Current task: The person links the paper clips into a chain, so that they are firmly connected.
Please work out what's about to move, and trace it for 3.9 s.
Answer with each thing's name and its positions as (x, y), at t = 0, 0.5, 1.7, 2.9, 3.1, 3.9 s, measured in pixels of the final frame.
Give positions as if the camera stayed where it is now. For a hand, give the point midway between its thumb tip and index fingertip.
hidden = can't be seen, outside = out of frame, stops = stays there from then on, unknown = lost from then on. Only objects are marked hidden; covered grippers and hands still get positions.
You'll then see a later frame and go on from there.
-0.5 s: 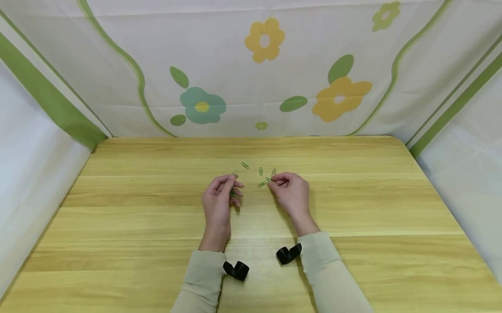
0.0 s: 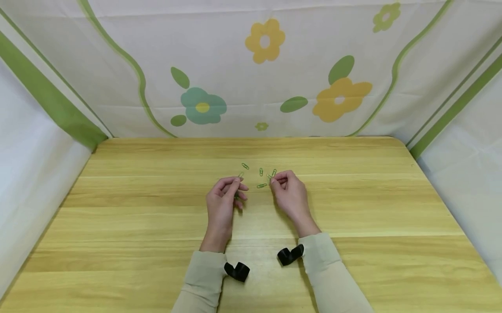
green paper clip chain: (238, 189) (239, 187) (242, 187) (245, 194) (246, 194) (250, 190)
green paper clip: (270, 177) (270, 172) (268, 171) (267, 173) (266, 174) (258, 179)
left hand: (240, 179) (240, 180) (243, 181) (247, 182) (249, 182) (252, 186)
right hand: (273, 180) (274, 175) (272, 173) (268, 174) (267, 175) (259, 183)

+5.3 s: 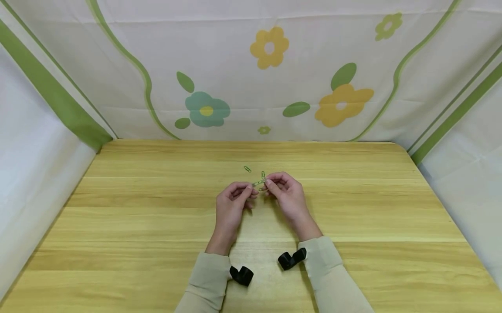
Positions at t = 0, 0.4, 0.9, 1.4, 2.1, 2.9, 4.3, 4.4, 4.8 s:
green paper clip chain: (253, 190) (254, 191) (257, 194) (247, 199) (245, 197) (245, 196) (253, 193) stops
green paper clip: (262, 189) (262, 189) (262, 189) (262, 189) (261, 190) (270, 177) (257, 181) stops
left hand: (253, 186) (253, 188) (258, 189) (250, 186) (242, 183) (244, 183) (253, 188) stops
right hand: (265, 181) (266, 181) (261, 185) (264, 182) (263, 192) (271, 181) (261, 185) stops

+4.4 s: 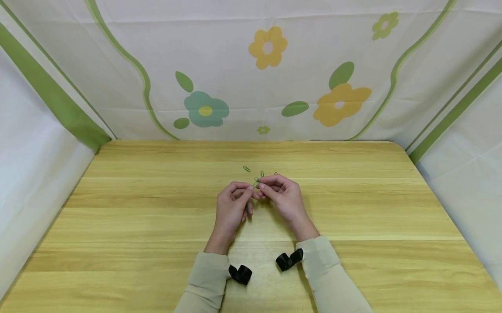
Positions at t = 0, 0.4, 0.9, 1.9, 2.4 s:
green paper clip chain: (252, 193) (252, 193) (250, 189) (254, 191) (199, 195)
left hand: (252, 188) (252, 188) (248, 186) (253, 187) (190, 171)
right hand: (259, 185) (258, 186) (259, 185) (258, 186) (239, 195)

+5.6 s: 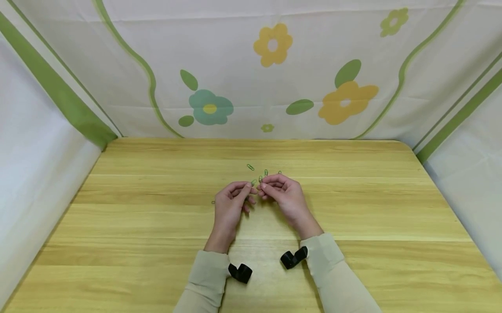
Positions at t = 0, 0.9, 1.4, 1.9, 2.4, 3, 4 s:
green paper clip chain: (250, 189) (253, 189) (251, 190) (251, 189) (249, 186) (255, 191) (191, 193)
left hand: (251, 185) (253, 188) (251, 187) (250, 186) (247, 185) (257, 190) (174, 175)
right hand: (262, 185) (260, 188) (258, 189) (258, 190) (260, 187) (263, 185) (245, 197)

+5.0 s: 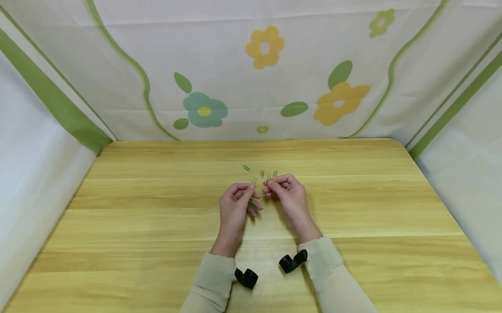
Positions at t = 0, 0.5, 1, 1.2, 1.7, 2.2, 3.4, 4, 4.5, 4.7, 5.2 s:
green paper clip chain: (252, 197) (251, 196) (252, 190) (252, 191) (251, 191) (252, 190) (255, 190) (253, 187) (254, 197) (256, 198) (245, 199)
green paper clip: (269, 177) (265, 177) (264, 178) (264, 179) (264, 177) (264, 179) (260, 180) (261, 180) (262, 185) (262, 186) hidden
left hand: (254, 186) (253, 184) (255, 185) (254, 184) (254, 185) (254, 185) (256, 188) (252, 185) (254, 187) (260, 190) (243, 181)
right hand: (271, 183) (267, 183) (265, 181) (265, 181) (265, 180) (266, 180) (262, 184) (265, 180) (265, 180) (263, 183) (270, 172)

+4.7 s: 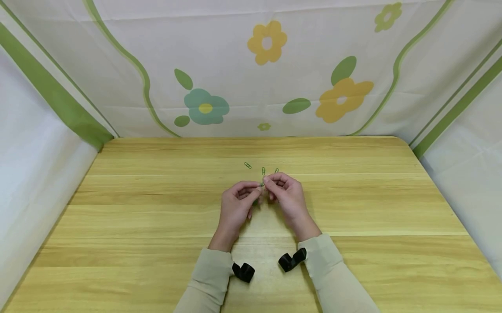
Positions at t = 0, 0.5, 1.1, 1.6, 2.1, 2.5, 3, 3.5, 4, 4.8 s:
green paper clip chain: (257, 197) (246, 197) (243, 200) (244, 199) (249, 197) (251, 190) (253, 190) (256, 189) stops
green paper clip: (263, 170) (263, 170) (260, 172) (265, 178) (265, 182) (266, 179) (267, 177) (265, 180) (263, 184) (260, 185)
left hand: (261, 188) (244, 179) (236, 177) (242, 180) (252, 184) (253, 184) (254, 185) stops
right hand: (264, 181) (271, 170) (263, 175) (267, 183) (268, 185) (268, 179) (267, 177) (268, 180) (266, 181) (261, 185)

